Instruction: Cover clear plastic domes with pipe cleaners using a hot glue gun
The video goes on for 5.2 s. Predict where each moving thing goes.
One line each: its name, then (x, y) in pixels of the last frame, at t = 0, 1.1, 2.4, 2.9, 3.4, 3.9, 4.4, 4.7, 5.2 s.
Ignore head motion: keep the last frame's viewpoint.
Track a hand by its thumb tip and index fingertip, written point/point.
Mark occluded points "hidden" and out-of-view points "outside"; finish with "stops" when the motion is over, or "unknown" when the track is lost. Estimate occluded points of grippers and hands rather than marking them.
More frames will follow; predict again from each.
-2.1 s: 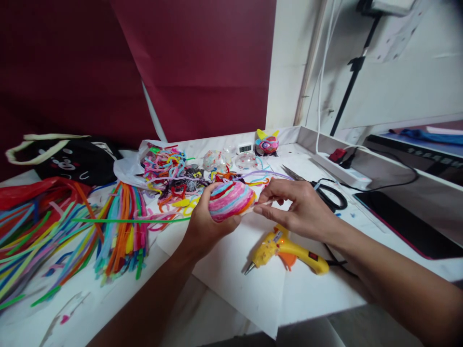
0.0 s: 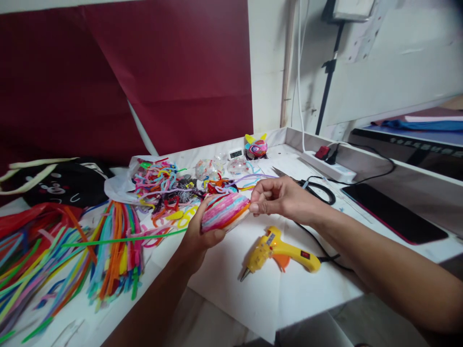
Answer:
clear plastic dome covered with colorful pipe cleaners: (225, 211) (225, 212) (228, 219) (231, 220) (231, 222) (231, 222) (230, 223) (230, 221) (229, 212)
cream pipe cleaner: (242, 216) (237, 211) stops
left hand: (225, 230)/(218, 195) (217, 229)/(225, 197) (216, 238)/(233, 205) (217, 237)/(234, 204) (207, 236)/(235, 204) (206, 215)/(234, 209) (216, 218)/(235, 206) (223, 224)/(235, 205) (215, 220)/(224, 194)
right hand: (247, 217)/(255, 206) (247, 213)/(251, 196) (255, 214)/(246, 214) (253, 210)/(249, 215) (254, 209)/(250, 216) (251, 206)/(256, 213) (249, 207)/(251, 217) (247, 209)/(249, 216) (244, 213)/(241, 204)

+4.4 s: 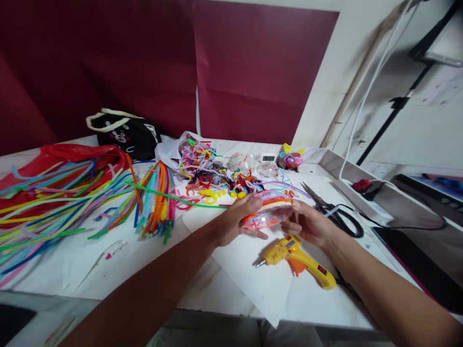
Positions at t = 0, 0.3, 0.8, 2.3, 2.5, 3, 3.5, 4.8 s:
clear plastic dome covered with colorful pipe cleaners: (266, 211) (267, 210) (269, 201) (263, 202) (264, 204) (263, 200) (266, 199) (268, 209)
cream pipe cleaner: (272, 199) (274, 199) (276, 200) (286, 198) (287, 198) (281, 199) (286, 201) (278, 206)
left hand: (263, 200)/(273, 199) (265, 208)/(272, 198) (259, 202)/(265, 185) (261, 200)/(258, 187) (263, 201)/(262, 189) (261, 205)/(259, 188) (264, 211)/(255, 185) (266, 211)/(268, 195)
right hand: (289, 204)/(284, 214) (288, 204)/(283, 211) (288, 206)/(279, 199) (295, 200)/(294, 198) (296, 198)/(295, 199) (290, 200)/(289, 203) (290, 204)/(290, 202) (286, 205)/(273, 197)

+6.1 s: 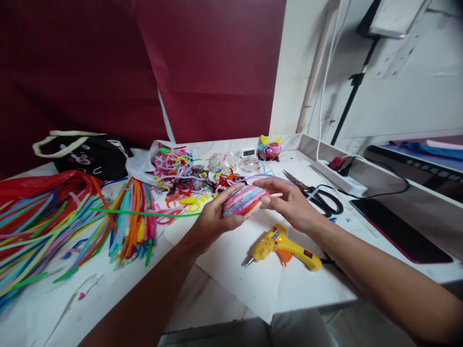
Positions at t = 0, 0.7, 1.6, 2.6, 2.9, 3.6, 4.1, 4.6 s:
clear plastic dome covered with colorful pipe cleaners: (245, 201) (241, 204) (234, 204) (246, 213) (248, 216) (249, 212) (236, 205) (230, 201)
yellow hot glue gun: (278, 243) (278, 243) (278, 243) (278, 243) (278, 243) (278, 245) (283, 234) (315, 211)
cream pipe cleaner: (260, 200) (258, 205) (239, 182) (261, 227) (266, 235) (268, 232) (237, 188) (230, 183)
left hand: (246, 216)/(243, 187) (247, 216)/(240, 191) (223, 196)/(227, 180) (237, 233)/(245, 198) (243, 239)/(248, 200) (244, 240)/(244, 194) (222, 205)/(226, 181) (215, 199)/(224, 179)
right hand: (258, 200)/(253, 186) (253, 208)/(252, 191) (292, 253)/(288, 244) (266, 224)/(266, 213) (268, 226)/(267, 216) (300, 261)/(296, 250) (308, 252)/(300, 248) (321, 240)/(320, 228)

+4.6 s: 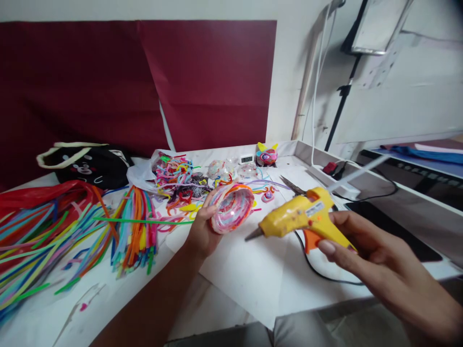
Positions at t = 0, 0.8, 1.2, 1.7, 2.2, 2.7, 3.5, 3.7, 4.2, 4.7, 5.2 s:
clear plastic dome covered with colorful pipe cleaners: (231, 207) (241, 216) (243, 217) (244, 219) (244, 220) stops
yellow hot glue gun: (310, 214) (315, 214) (313, 215) (313, 211) (312, 208) (314, 208) (318, 210) (319, 209) (316, 208) (309, 205) (307, 203)
cream pipe cleaner: (230, 190) (235, 199) (237, 201) (239, 202) (239, 203) stops
left hand: (216, 205)/(224, 186) (224, 213)/(236, 192) (225, 215)/(239, 195) (226, 217)/(239, 197) (228, 217)/(240, 198) stops
right hand: (316, 241)/(315, 230) (301, 233)/(299, 223) (299, 234)/(296, 225) (302, 232)/(300, 222) (301, 227)/(301, 222) (305, 229)/(305, 224) (309, 228)/(308, 219) (310, 228)/(310, 219) (307, 229)/(306, 219) (300, 224)/(298, 217) (300, 223)/(297, 215)

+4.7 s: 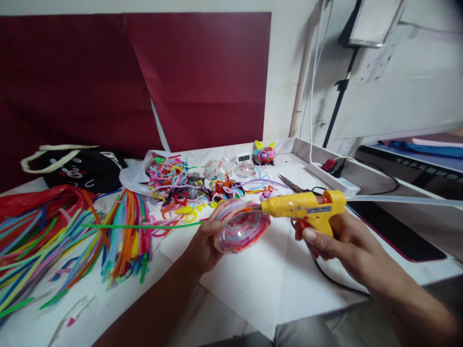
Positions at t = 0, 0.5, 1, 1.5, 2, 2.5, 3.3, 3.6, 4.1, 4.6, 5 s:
clear plastic dome covered with colorful pipe cleaners: (241, 226) (242, 227) (242, 227) (241, 226) (229, 215) (230, 215) (241, 223) (244, 226) (246, 228) stops
yellow hot glue gun: (309, 209) (307, 207) (311, 208) (320, 208) (293, 239) (274, 250) stops
cream pipe cleaner: (236, 208) (236, 210) (236, 210) (235, 208) (230, 201) (238, 211) (264, 240) (268, 244) (270, 242) (270, 243) (273, 245)
left hand: (223, 223)/(236, 201) (224, 222)/(238, 203) (224, 223)/(238, 204) (222, 221)/(238, 202) (212, 214)/(221, 188) (220, 228)/(225, 193) (239, 250)/(241, 204) (243, 254)/(245, 207) (248, 249)/(246, 210) (251, 251)/(250, 213) (252, 254)/(251, 213)
right hand: (300, 229)/(298, 220) (299, 227)/(296, 217) (300, 228)/(304, 224) (310, 229)/(310, 230) (294, 259)/(295, 255) (276, 237)/(274, 224) (261, 227)/(267, 209) (263, 233)/(269, 214) (265, 233)/(271, 219) (263, 240)/(270, 220) (265, 245)/(270, 221)

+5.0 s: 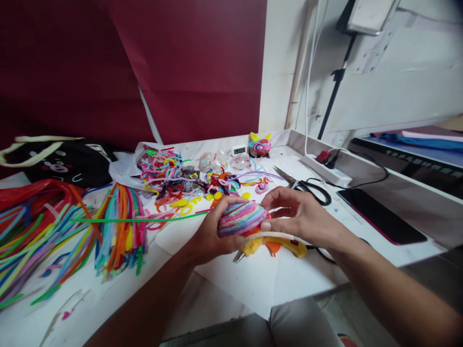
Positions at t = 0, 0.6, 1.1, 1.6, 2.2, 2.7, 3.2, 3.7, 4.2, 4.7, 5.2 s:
clear plastic dome covered with colorful pipe cleaners: (242, 219) (243, 220) (240, 211) (241, 222) (240, 223) (241, 224) (240, 226) (234, 220) (231, 215) (228, 210) (225, 206)
cream pipe cleaner: (268, 233) (267, 237) (256, 217) (247, 204) (249, 208) (249, 210) (242, 202) (237, 193) (227, 192) (222, 188) (219, 186)
left hand: (248, 242)/(246, 203) (244, 244)/(245, 202) (237, 227)/(237, 195) (228, 215)/(237, 198) (231, 217)/(241, 202) (231, 218)/(240, 201) (228, 212)/(241, 202) (219, 206)/(235, 194) (218, 202)/(230, 191) (214, 197)/(223, 194) (213, 194)/(223, 186)
right hand: (260, 233)/(266, 211) (268, 228)/(267, 208) (286, 193)/(286, 189) (265, 209)/(264, 205) (256, 210)/(260, 209) (258, 210)/(264, 210) (254, 211)/(261, 204) (265, 185)/(268, 193) (312, 171)/(316, 184) (308, 181)/(313, 190) (306, 191)/(306, 176)

